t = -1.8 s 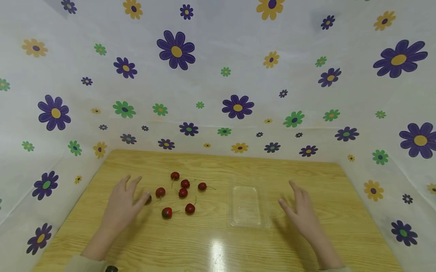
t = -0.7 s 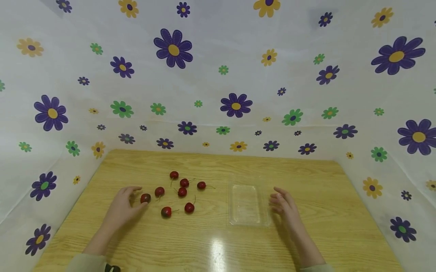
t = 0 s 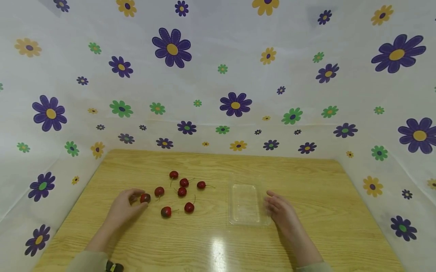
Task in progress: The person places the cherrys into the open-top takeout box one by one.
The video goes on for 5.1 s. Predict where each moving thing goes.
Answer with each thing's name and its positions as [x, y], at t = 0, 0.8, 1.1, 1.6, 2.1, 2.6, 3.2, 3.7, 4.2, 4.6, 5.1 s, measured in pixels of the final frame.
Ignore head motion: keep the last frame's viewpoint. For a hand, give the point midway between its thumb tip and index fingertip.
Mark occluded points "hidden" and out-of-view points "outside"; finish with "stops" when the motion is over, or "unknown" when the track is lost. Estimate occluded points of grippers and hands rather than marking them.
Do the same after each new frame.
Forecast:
red cherry with dark patch: [145, 198] [145, 197] [145, 196] [149, 192] [159, 189] [174, 183] [191, 178] [205, 179] [218, 182] [228, 186] [240, 192]
left hand: [150, 197] [150, 196] [151, 195] [155, 191] [164, 187] [178, 182] [194, 177] [208, 178] [221, 182] [231, 186] [242, 190]

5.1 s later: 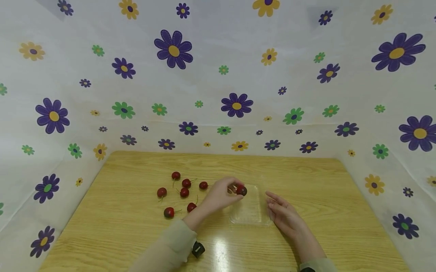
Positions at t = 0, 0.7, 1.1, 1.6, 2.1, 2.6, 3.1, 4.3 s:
red cherry with dark patch: [242, 191] [248, 204] [248, 209] [247, 211] [251, 209] stops
left hand: [244, 190] [250, 203] [250, 207] [250, 208] [250, 204] [247, 201] [237, 198] [200, 189]

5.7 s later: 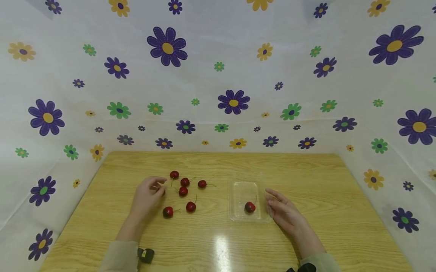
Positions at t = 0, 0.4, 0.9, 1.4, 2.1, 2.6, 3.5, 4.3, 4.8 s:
red cherry: [160, 192] [160, 192] [160, 192] [161, 191] [161, 190] [161, 188] [175, 186] [199, 184] [213, 185]
left hand: [169, 182] [166, 182] [165, 184] [167, 188] [167, 187] [167, 185] [180, 183] [203, 182] [218, 183]

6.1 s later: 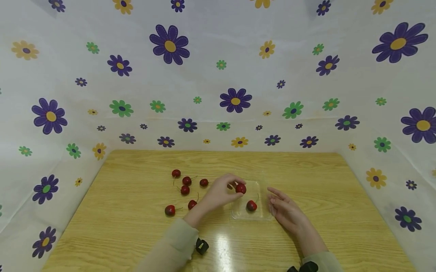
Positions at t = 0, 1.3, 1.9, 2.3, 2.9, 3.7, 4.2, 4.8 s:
red cherry: [240, 189] [244, 200] [242, 194] stops
left hand: [245, 187] [249, 199] [250, 197] [249, 196] [239, 193] [216, 185] [200, 179] [184, 172]

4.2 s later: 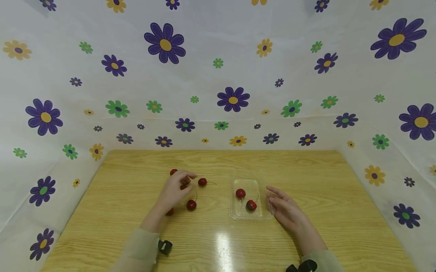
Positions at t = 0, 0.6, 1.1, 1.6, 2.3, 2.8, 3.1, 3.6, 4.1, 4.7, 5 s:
left hand: [198, 180] [182, 172] [176, 170] [176, 170] [178, 170] [179, 171] [179, 172] [179, 171] [178, 171] [180, 171] [182, 171]

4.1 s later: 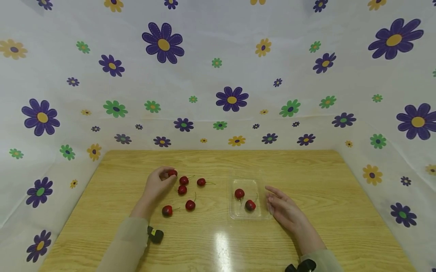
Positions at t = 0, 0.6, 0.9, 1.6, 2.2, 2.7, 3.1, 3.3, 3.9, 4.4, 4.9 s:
red cherry: [172, 174] [173, 173] [177, 173] [191, 174] [205, 179] [214, 183] [221, 185] [225, 187] [234, 191] [241, 195] [243, 201]
left hand: [177, 172] [179, 171] [181, 171] [196, 173] [209, 178] [218, 181] [224, 183] [229, 185] [237, 190] [243, 194] [246, 200]

